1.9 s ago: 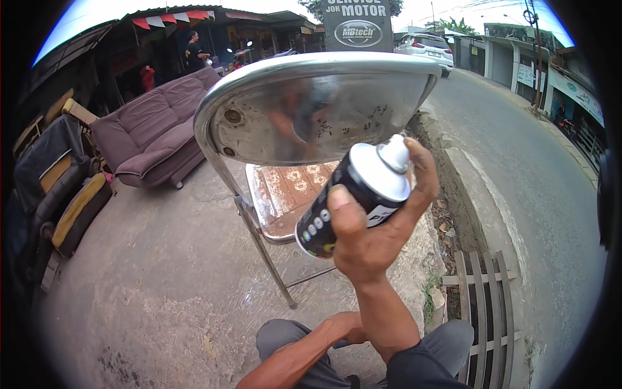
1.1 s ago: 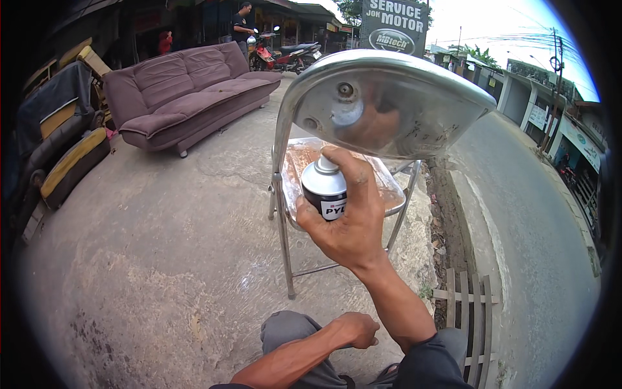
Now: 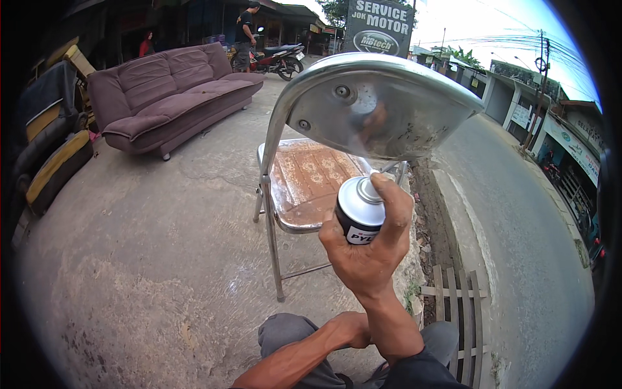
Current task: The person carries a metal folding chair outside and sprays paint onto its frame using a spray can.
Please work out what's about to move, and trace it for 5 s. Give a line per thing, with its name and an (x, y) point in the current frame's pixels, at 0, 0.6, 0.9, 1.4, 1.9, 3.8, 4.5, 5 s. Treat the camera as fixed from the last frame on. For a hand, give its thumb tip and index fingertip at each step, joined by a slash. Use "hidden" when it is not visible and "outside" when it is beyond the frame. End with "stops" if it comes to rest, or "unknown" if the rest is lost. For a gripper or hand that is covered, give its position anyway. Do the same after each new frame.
black and white spray paint can: (361, 214) (407, 229) (448, 199) (333, 240) (451, 193) (433, 206) (387, 224) (453, 206)
left hand: (361, 340)/(369, 338) (359, 344)/(356, 335) (361, 343)/(356, 329) (353, 335)/(350, 325) (360, 333)/(354, 323) stops
right hand: (324, 223)/(364, 179) (392, 219)/(431, 193) (444, 184)/(468, 170) (292, 271)/(337, 215) (446, 179)/(471, 163) (411, 202)/(450, 170) (341, 241)/(408, 176) (440, 196)/(473, 169)

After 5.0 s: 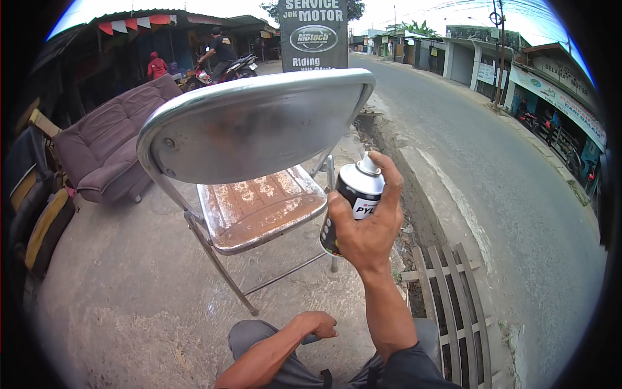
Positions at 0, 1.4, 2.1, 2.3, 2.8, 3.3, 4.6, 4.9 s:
black and white spray paint can: (353, 204) (310, 203) (397, 173) (349, 182) (243, 205) (374, 168) (349, 207) (311, 235)
left hand: (336, 336)/(332, 326) (331, 334)/(327, 324) (324, 335)/(320, 324) (323, 334)/(321, 323) (323, 337)/(328, 324) (314, 336)/(309, 325) (323, 339)/(320, 330) (319, 336)/(313, 328)
right hand: (336, 196)/(372, 153) (282, 203)/(318, 143) (378, 155)/(420, 121) (318, 179)/(365, 126) (212, 219)/(233, 145) (367, 147)/(397, 126) (327, 208)/(359, 168) (290, 245)/(318, 195)

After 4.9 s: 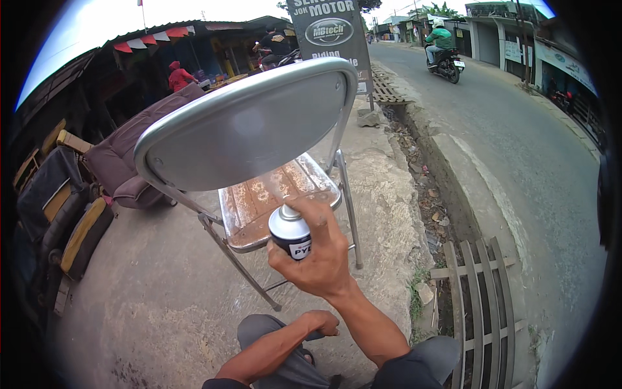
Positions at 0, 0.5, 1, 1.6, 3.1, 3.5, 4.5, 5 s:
black and white spray paint can: (293, 236) (376, 209) (330, 246) (454, 241) (354, 182) (360, 178) (357, 204) (354, 210)
left hand: (338, 334)/(334, 326) (357, 334)/(350, 329) (360, 351)/(359, 345) (353, 351)/(350, 345) (352, 361)/(354, 352) (350, 360)/(352, 351) (356, 360)/(357, 352) (352, 363)/(353, 353)
right hand: (276, 245)/(295, 197) (364, 194)/(395, 163) (317, 238)/(352, 208) (429, 225)/(463, 201) (346, 184)/(346, 156) (349, 182)/(354, 152) (348, 213)/(354, 186) (345, 210)/(353, 185)

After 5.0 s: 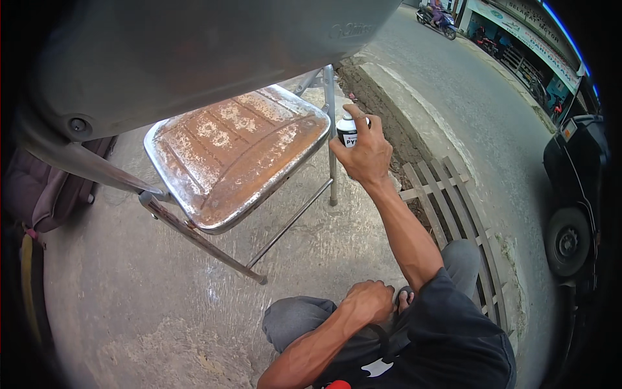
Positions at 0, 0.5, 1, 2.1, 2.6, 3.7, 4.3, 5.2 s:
black and white spray paint can: (351, 136) (344, 213) (348, 198) (361, 204) (281, 278) (275, 285) (247, 269) (350, 188)
left hand: (392, 310)/(382, 299) (382, 319)/(374, 308) (385, 353)/(382, 326) (409, 330)/(396, 311) (399, 349)/(389, 325) (413, 345)/(400, 325) (421, 347)/(405, 339) (411, 334)/(401, 326)
right hand: (337, 138)/(348, 106) (333, 215)/(343, 191) (337, 199)/(352, 177) (350, 198)/(361, 177) (277, 286)/(271, 258) (269, 294)/(262, 267) (241, 281)/(228, 245) (336, 179)/(352, 146)

